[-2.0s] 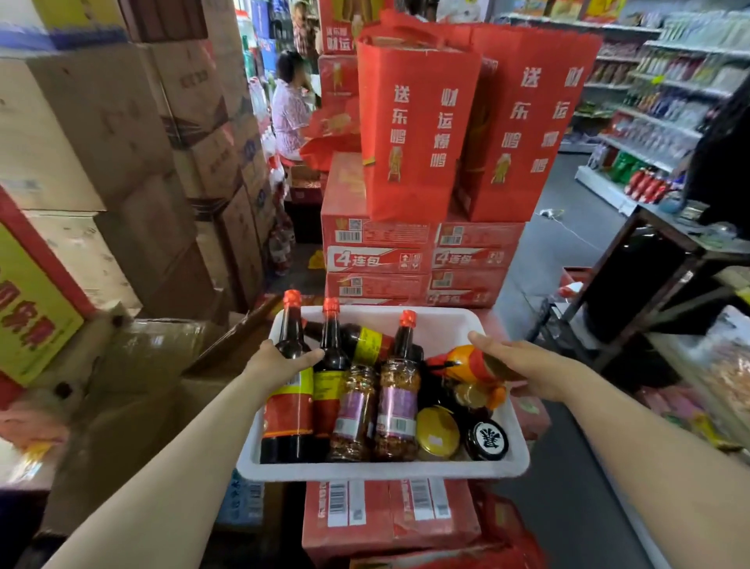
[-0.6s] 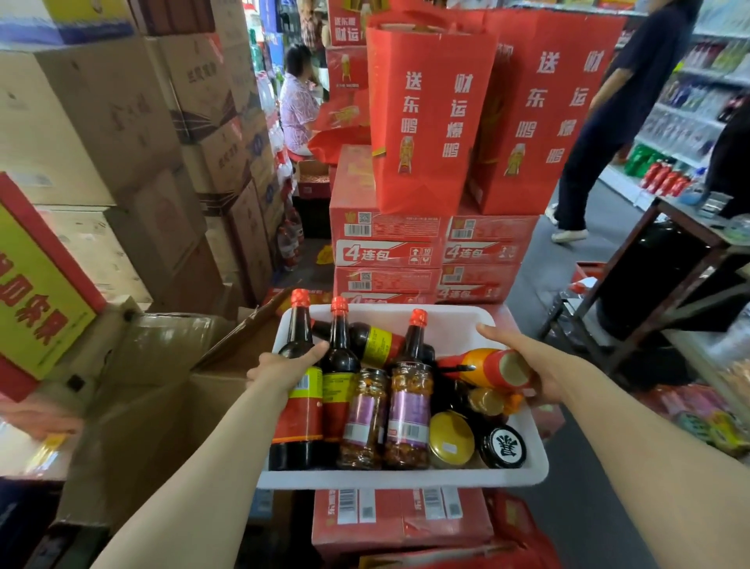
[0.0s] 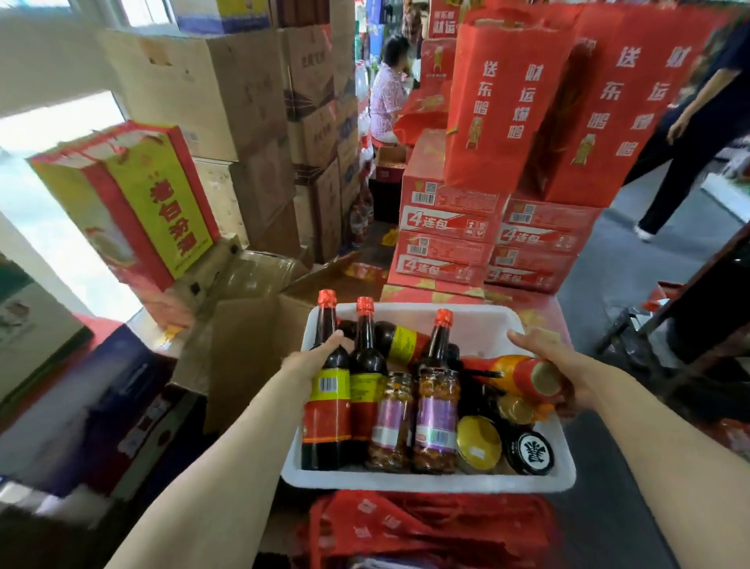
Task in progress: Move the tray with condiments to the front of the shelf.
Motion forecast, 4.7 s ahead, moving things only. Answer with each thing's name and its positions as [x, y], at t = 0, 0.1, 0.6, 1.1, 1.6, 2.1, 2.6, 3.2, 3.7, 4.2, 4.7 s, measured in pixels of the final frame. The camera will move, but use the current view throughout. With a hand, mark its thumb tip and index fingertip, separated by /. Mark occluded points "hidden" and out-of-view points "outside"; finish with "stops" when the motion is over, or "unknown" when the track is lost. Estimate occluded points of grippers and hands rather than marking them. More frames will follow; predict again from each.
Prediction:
white plastic tray of dark sauce bottles and jars: [424, 399] [420, 418] outside hidden hidden hidden hidden hidden hidden hidden hidden
left hand: [337, 343]/[313, 362] [330, 370]/[301, 389] outside unknown
right hand: [502, 339]/[518, 352] [498, 356]/[510, 357] outside outside unknown

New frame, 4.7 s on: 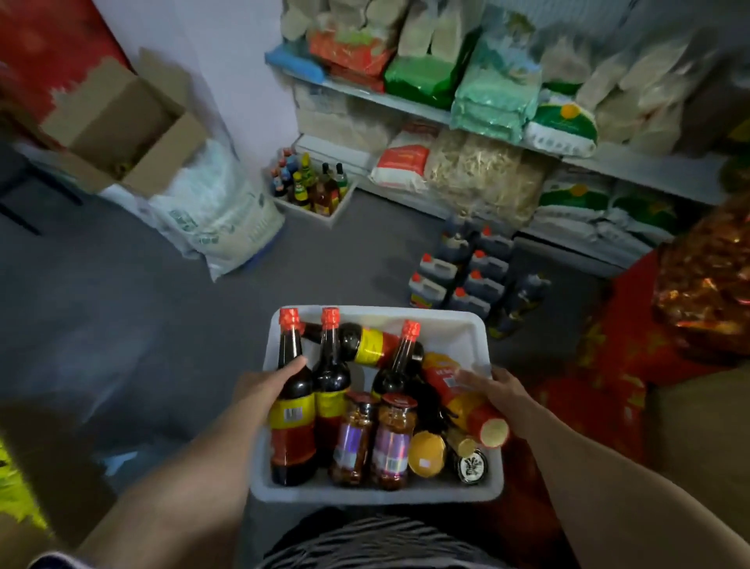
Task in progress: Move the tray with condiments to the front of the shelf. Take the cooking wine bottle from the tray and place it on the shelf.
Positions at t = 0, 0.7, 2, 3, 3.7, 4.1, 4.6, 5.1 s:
white plastic tray of dark sauce bottles and jars: [377, 405] [364, 210] [382, 210] [389, 219] stops
left hand: [307, 355]/[282, 379] [320, 186]/[310, 198] [358, 192]/[348, 202] [367, 199]/[355, 207] [333, 156]/[328, 166] [310, 184]/[307, 185] [318, 194]/[318, 188] [322, 194]/[323, 188]
right hand: [456, 375]/[474, 373] [422, 190]/[437, 207] [418, 203]/[429, 215] [420, 214]/[426, 227] [375, 172]/[384, 177] [334, 182]/[343, 187] [325, 200]/[329, 196] [323, 207]/[327, 196]

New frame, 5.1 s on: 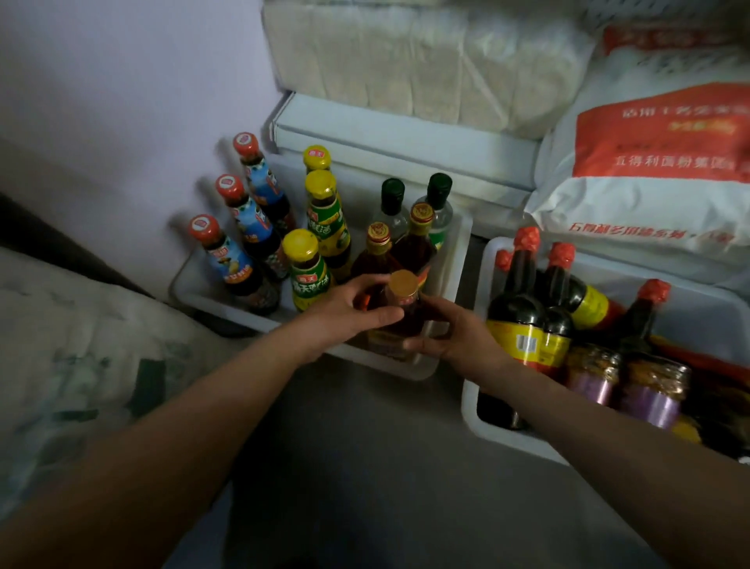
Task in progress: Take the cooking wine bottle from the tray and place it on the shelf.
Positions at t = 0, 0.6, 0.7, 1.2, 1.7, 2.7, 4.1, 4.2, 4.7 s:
wide cooking wine bottle with orange and blue label: [396, 314] [427, 276] [438, 276] [442, 227] [441, 203] hidden hidden hidden hidden
left hand: [410, 311]/[399, 275] [451, 218]/[432, 201] [456, 225]/[441, 199] [451, 149]/[421, 154] [432, 135]/[427, 144] unknown
right hand: [404, 344]/[408, 295] [461, 255]/[443, 240] [469, 238]/[449, 240] [469, 277]/[453, 255] [472, 236]/[449, 236] unknown

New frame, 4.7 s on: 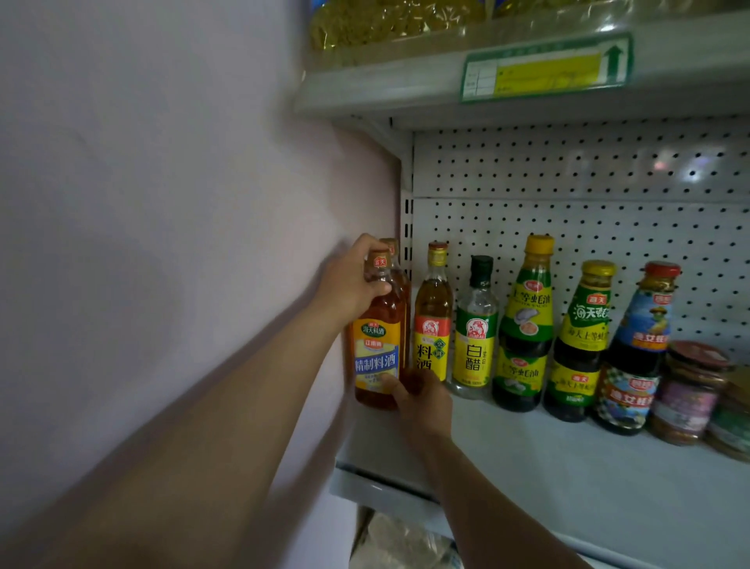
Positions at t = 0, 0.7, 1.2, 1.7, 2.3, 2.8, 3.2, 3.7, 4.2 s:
wide cooking wine bottle with orange and blue label: [379, 337] [380, 329] [385, 324] [389, 320] [391, 319] [391, 312] [384, 299] stops
left hand: [391, 283]/[388, 249] [390, 277]/[387, 245] [391, 270]/[390, 240] [394, 268]/[393, 237] [392, 270]/[390, 237] [412, 322]/[388, 278] [447, 517]/[402, 444] outside outside
right hand: [386, 380]/[402, 377] [386, 362]/[405, 376] [390, 356]/[411, 382] [395, 351]/[418, 381] [395, 353]/[410, 383] [449, 398]/[472, 387] [510, 529]/[527, 461] outside outside

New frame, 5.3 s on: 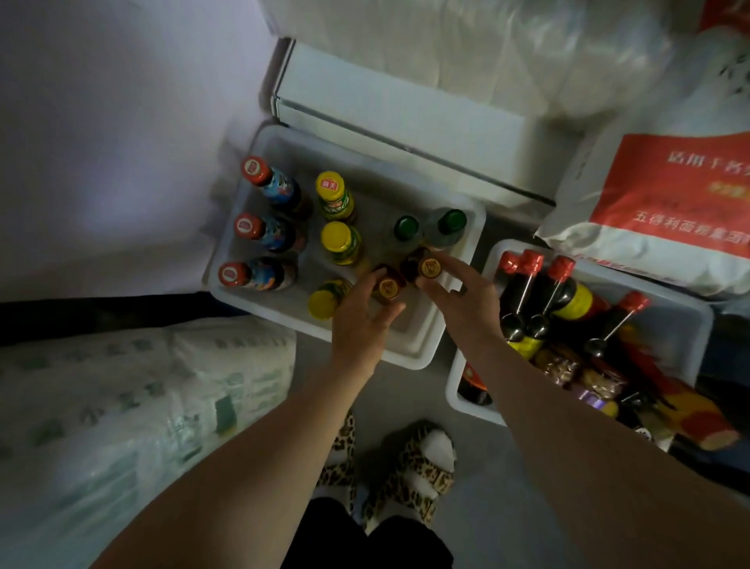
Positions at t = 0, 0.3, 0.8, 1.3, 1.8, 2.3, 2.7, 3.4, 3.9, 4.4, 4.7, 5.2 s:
slim cooking wine bottle with yellow and red label: [387, 285] [388, 287] [399, 305] hidden hidden hidden hidden hidden hidden hidden hidden hidden
slim cooking wine bottle with yellow and red label: [422, 266] [422, 267] [472, 294] hidden hidden hidden hidden hidden hidden hidden hidden hidden
left hand: [403, 298]/[387, 272] [402, 292]/[396, 281] [413, 291]/[402, 285] unknown
right hand: [419, 279]/[431, 251] [414, 277]/[422, 249] [484, 280]/[484, 278] unknown

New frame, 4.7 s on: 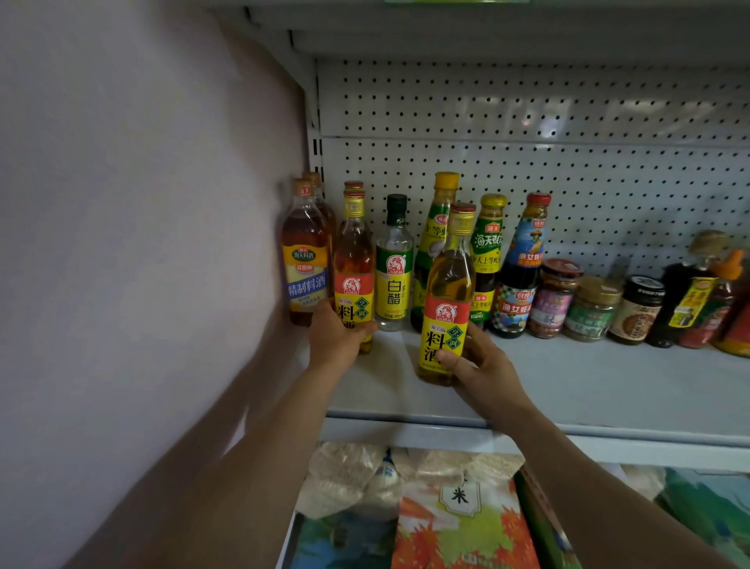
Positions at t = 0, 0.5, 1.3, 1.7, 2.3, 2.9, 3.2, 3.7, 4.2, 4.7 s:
slim cooking wine bottle with yellow and red label: [353, 279] [353, 277] [358, 199] stops
slim cooking wine bottle with yellow and red label: [448, 303] [447, 303] [351, 304] [350, 298] [347, 286] [345, 272] [343, 267] [344, 262] [347, 260] [351, 256]
left hand: [378, 323]/[351, 304] [369, 299]/[330, 277] [364, 270]/[344, 188] [362, 264]/[349, 189] [361, 262]/[347, 187] [356, 250]/[343, 182] [357, 246]/[344, 178] [355, 243]/[344, 177] [356, 238]/[344, 176] [360, 238]/[340, 173]
right hand: [437, 353]/[446, 320] [437, 356]/[451, 329] [350, 354]/[372, 329] [352, 350]/[372, 323] [351, 338]/[372, 317] [349, 321]/[372, 329] [348, 314]/[371, 331] [349, 307]/[371, 333] [352, 304]/[378, 327] [362, 322]/[381, 323]

